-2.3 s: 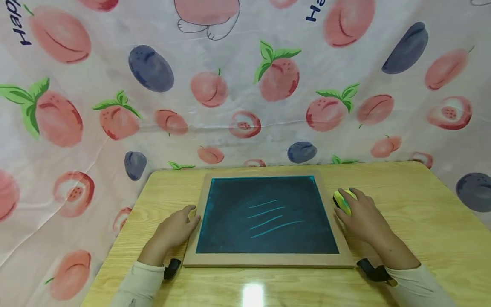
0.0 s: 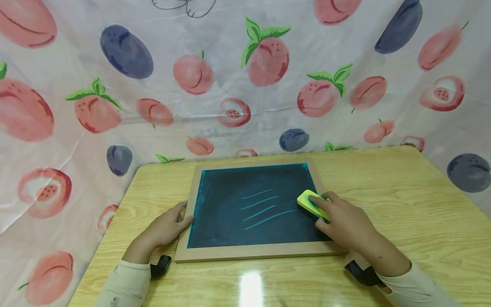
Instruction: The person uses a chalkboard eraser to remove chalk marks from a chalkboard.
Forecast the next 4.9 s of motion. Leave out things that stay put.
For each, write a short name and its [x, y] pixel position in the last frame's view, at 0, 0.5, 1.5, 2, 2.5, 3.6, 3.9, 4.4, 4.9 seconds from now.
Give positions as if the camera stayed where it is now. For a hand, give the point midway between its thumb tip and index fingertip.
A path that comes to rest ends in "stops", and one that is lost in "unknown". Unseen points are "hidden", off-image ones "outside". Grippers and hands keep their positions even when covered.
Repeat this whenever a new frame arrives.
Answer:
yellow-green chalkboard eraser: [315, 206] [315, 208] [311, 209] [302, 211] [286, 225] [291, 218] [299, 211] [303, 209] [299, 212]
right hand: [314, 210] [314, 211] [310, 213] [302, 216] [287, 229] [293, 222] [299, 215] [303, 213] [300, 217]

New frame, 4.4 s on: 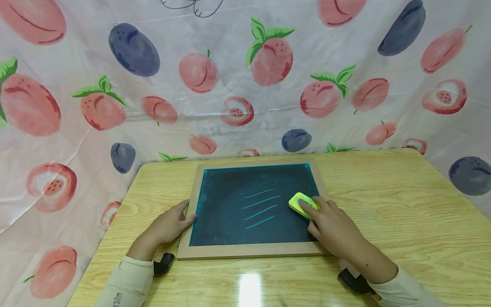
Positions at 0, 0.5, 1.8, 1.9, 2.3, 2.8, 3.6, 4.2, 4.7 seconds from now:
yellow-green chalkboard eraser: [305, 207] [302, 209] [254, 227] [255, 226] [275, 219] [305, 213] [286, 218] [254, 229] [257, 228]
right hand: [305, 212] [302, 216] [255, 232] [256, 232] [277, 225] [305, 218] [286, 224] [253, 236] [256, 234]

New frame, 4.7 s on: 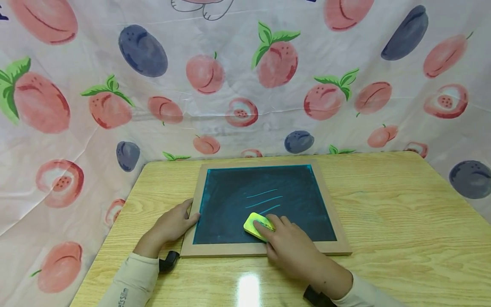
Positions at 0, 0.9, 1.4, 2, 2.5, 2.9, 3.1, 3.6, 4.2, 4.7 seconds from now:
yellow-green chalkboard eraser: [261, 228] [299, 201] [299, 201] [294, 202] [272, 217] [261, 228] [262, 227] [277, 210] [277, 210] [251, 224]
right hand: [260, 233] [298, 207] [301, 205] [293, 208] [274, 223] [262, 234] [262, 232] [278, 218] [277, 217] [253, 233]

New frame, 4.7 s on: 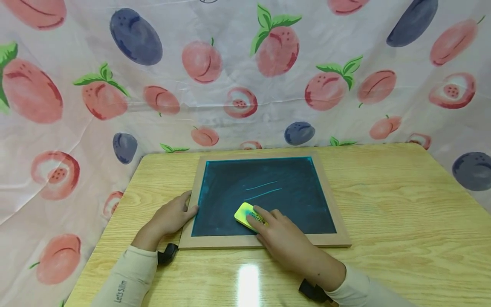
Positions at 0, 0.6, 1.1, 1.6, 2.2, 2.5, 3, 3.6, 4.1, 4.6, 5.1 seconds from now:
yellow-green chalkboard eraser: [250, 217] [256, 212] [286, 195] [300, 186] [285, 192] [267, 203] [252, 218] [279, 193] [293, 187] [283, 190] [251, 207]
right hand: [252, 227] [259, 221] [287, 203] [302, 192] [286, 199] [269, 210] [254, 227] [279, 202] [292, 193] [282, 199] [252, 216]

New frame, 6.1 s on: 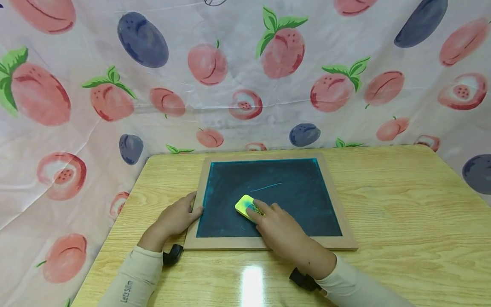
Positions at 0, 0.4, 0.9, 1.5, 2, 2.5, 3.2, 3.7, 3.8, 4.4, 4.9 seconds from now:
yellow-green chalkboard eraser: [250, 209] [271, 196] [295, 184] [298, 183] [276, 192] [254, 211] [279, 190] [293, 183] [293, 183] [269, 192] [245, 213]
right hand: [252, 218] [273, 203] [295, 191] [296, 189] [276, 200] [257, 220] [279, 198] [293, 191] [293, 190] [270, 199] [248, 222]

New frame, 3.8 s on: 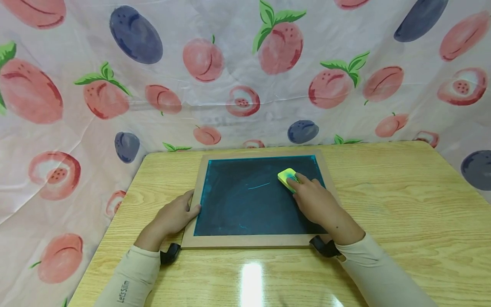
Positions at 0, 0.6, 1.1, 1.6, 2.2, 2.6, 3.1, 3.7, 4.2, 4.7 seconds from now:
yellow-green chalkboard eraser: [292, 181] [266, 190] [243, 212] [263, 193] [283, 180] [264, 188] [239, 213] [263, 189] [285, 179] [271, 186]
right hand: [291, 188] [267, 197] [245, 221] [264, 200] [282, 188] [264, 196] [241, 222] [265, 197] [284, 185] [270, 196]

